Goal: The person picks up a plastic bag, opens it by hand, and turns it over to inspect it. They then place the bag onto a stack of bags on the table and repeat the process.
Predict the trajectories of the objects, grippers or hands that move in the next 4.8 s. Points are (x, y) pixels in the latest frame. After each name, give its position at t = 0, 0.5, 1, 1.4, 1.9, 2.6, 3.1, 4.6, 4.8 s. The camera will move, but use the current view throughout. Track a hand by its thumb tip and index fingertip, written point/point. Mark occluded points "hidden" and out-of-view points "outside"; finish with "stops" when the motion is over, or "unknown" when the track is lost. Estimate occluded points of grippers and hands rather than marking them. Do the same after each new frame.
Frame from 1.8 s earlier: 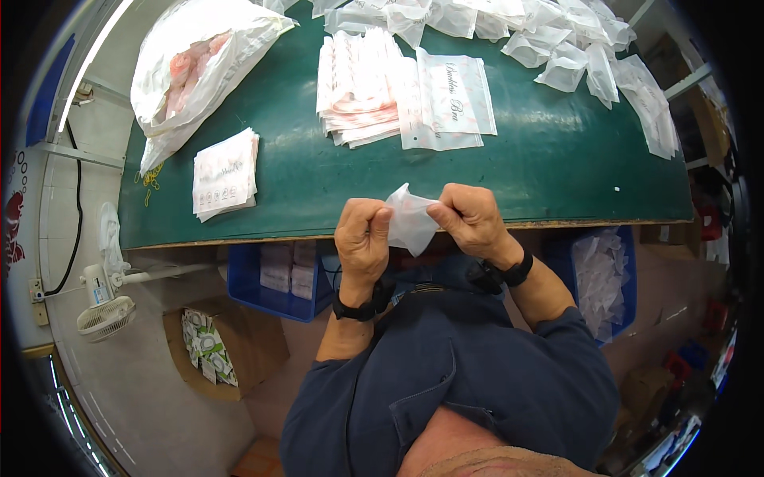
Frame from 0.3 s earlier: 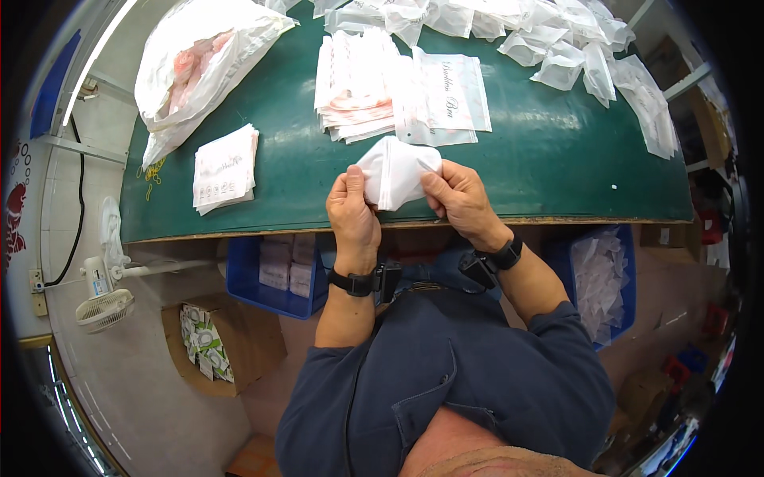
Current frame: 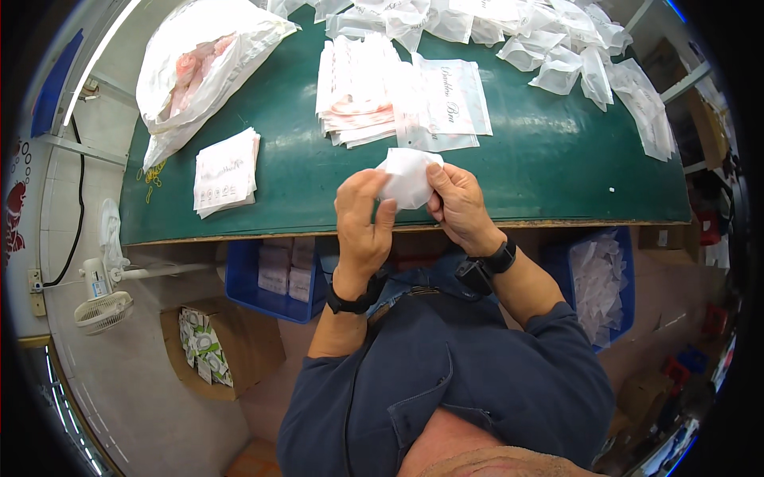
frosted printed plastic zip bag: (408, 178) (399, 202) (404, 217) (400, 213) (402, 213) (387, 218) (418, 207) (421, 209) (427, 191)
left hand: (380, 187)/(375, 184) (371, 187)/(374, 190) (394, 195)/(399, 200) (369, 187)/(374, 198) (361, 189)/(369, 205) (350, 195)/(360, 210) (414, 205)/(405, 198) (406, 203)/(406, 199) (385, 202)/(394, 204)
right hand: (433, 163)/(421, 183) (410, 192)/(420, 175) (403, 204)/(416, 203) (414, 185)/(428, 192) (417, 184)/(429, 182) (428, 177)/(440, 177) (419, 165)/(422, 175) (418, 167)/(432, 156) (433, 154)/(442, 157)

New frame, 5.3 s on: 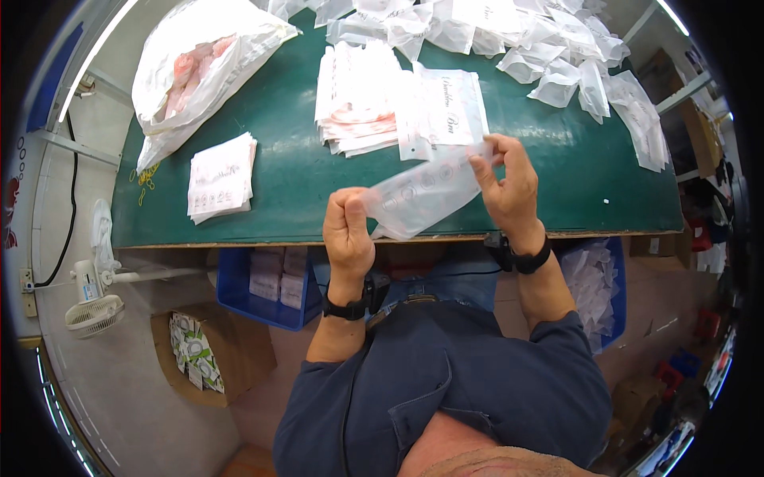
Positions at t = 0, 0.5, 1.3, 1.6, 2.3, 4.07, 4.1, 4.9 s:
frosted printed plastic zip bag: (425, 193) (431, 222) (407, 208) (411, 209) (348, 215) (223, 176) stops
left hand: (356, 198)/(366, 200) (369, 218)/(367, 216) (364, 211)/(369, 218) (366, 205)/(368, 213) (294, 221)/(299, 222) (332, 191)/(325, 174) (351, 190)/(345, 172) (439, 108)/(424, 100)
right hand: (477, 144)/(487, 146) (438, 179)/(452, 182) (447, 167)/(456, 173) (458, 160)/(464, 164) (389, 176)/(398, 185) (446, 140)/(456, 123) (446, 145)/(455, 126) (447, 149)/(454, 130)

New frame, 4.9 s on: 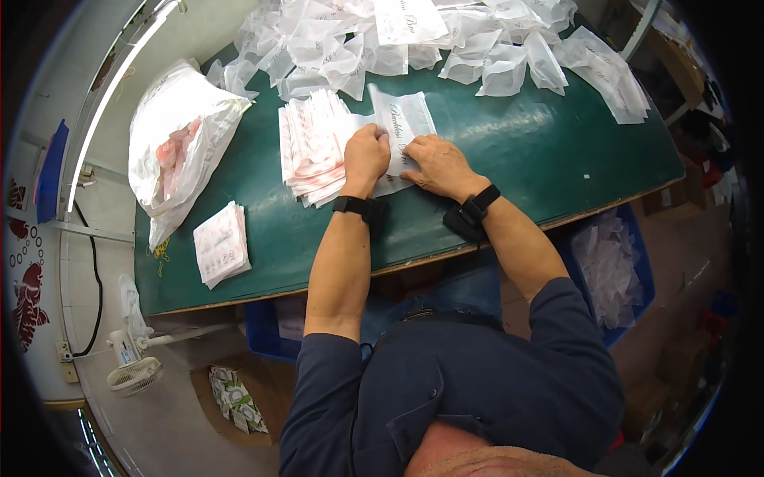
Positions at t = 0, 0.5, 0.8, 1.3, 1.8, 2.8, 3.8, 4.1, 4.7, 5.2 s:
frosted printed plastic zip bag: (399, 124) (396, 180) (393, 200) (395, 207) (390, 220) (374, 243) (379, 234) (361, 227) (352, 218) (351, 225)
left hand: (390, 138)/(376, 133) (378, 181)/(381, 179) (373, 193)/(376, 194) (355, 201)/(342, 191) (380, 220)/(380, 212) (339, 240)/(341, 235) (353, 240)/(363, 238) (339, 234)/(349, 229) (331, 231)/(342, 221) (337, 240)/(353, 228)
right hand: (406, 175)/(409, 154) (411, 158)/(408, 160) (397, 188)/(401, 193) (398, 185)/(398, 186) (380, 229)/(388, 218) (392, 239)/(406, 244) (385, 214)/(396, 222) (372, 236)/(378, 240) (369, 233)/(372, 233) (362, 246)/(359, 241)

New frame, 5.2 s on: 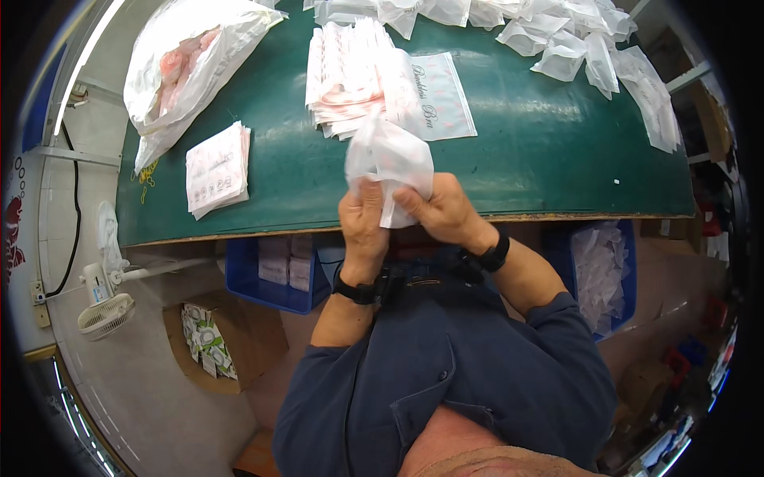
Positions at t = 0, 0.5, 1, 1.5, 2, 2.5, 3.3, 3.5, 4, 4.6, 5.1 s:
frosted printed plastic zip bag: (389, 165) (381, 163) (383, 165) (372, 161) (392, 146) (377, 163) (395, 189) (403, 199) (383, 188) (243, 186) (206, 177)
left hand: (366, 179)/(384, 170) (349, 180)/(365, 166) (392, 190)/(386, 167) (376, 184)/(371, 165) (382, 181)/(388, 180) (352, 180)/(359, 176) (344, 209)/(348, 212) (360, 195)/(364, 201) (324, 181)/(336, 186) (221, 204)/(232, 205) (195, 200)/(185, 204)
right hand: (399, 191)/(392, 186) (406, 183)/(399, 185) (405, 189)/(399, 191) (422, 178)/(422, 180) (419, 166)/(418, 157) (461, 184)/(459, 172) (435, 152)/(448, 157) (428, 168)/(443, 166) (428, 170)/(430, 169) (322, 157)/(325, 160) (235, 128)/(245, 117)

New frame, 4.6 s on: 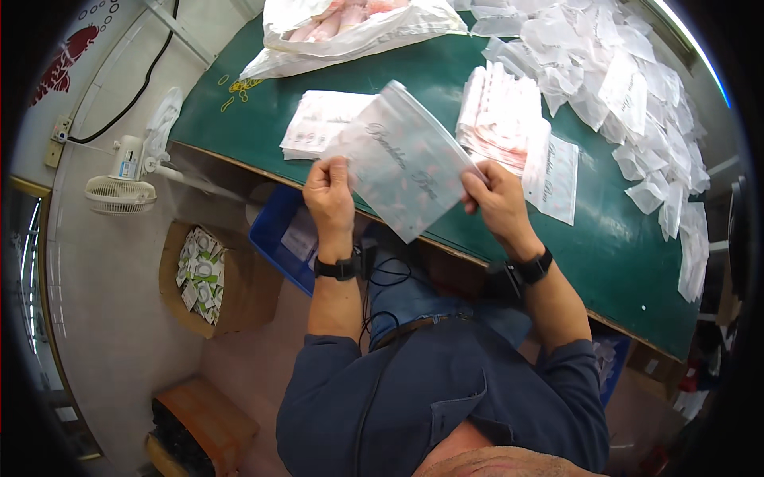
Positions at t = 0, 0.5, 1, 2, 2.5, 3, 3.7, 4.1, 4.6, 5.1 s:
frosted printed plastic zip bag: (400, 160) (330, 126) (337, 121) (369, 125) stops
frosted printed plastic zip bag: (550, 175) (550, 175) (550, 175) (523, 214) (522, 228) (516, 231) (528, 234) (526, 235) (508, 237) (497, 256)
left hand: (337, 160)/(345, 167) (292, 138)/(278, 136) (317, 157)/(291, 137) (517, 197)/(522, 201) (514, 218)/(514, 217) (520, 218)/(521, 212) (516, 212)/(510, 200) (527, 226)/(525, 228) (518, 239)/(520, 232) (484, 224)/(486, 233)
right hand: (464, 176)/(461, 180) (376, 99)/(387, 95) (380, 109)/(393, 98) (557, 239)/(568, 224) (553, 223)/(546, 221) (541, 225)/(535, 230) (552, 226)/(546, 227) (528, 246)/(542, 253) (531, 249)/(528, 247) (531, 253)/(531, 266)

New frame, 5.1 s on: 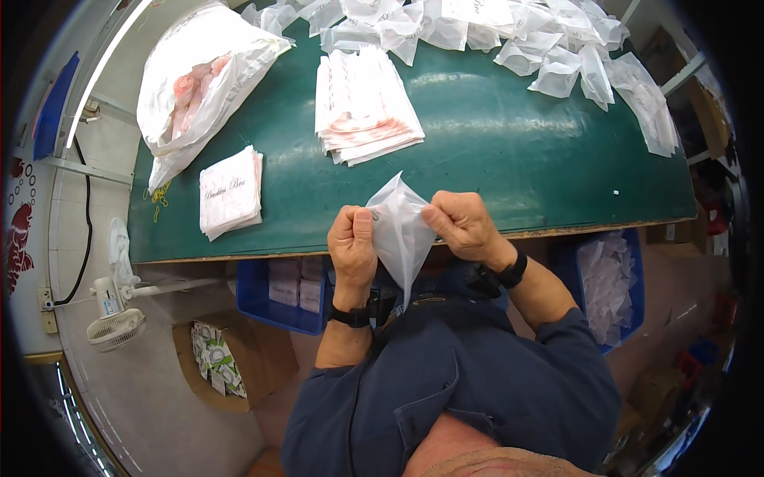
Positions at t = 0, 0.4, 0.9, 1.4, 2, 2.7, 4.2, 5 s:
frosted printed plastic zip bag: (401, 229) (391, 222) (383, 185) (396, 171) (393, 166) (411, 160) (406, 199) (395, 197)
left hand: (363, 211)/(374, 216) (336, 206)/(349, 215) (369, 189)/(388, 188) (369, 191)/(388, 193) (375, 196)/(400, 195) (371, 183)/(390, 183) (358, 202)/(367, 199) (347, 194)/(356, 197)
right hand: (422, 212)/(435, 222) (424, 198)/(440, 212) (405, 191)/(407, 203) (407, 185)/(403, 188) (419, 177)/(407, 184) (433, 170)/(431, 196) (434, 156)/(443, 158) (428, 167)/(427, 166)

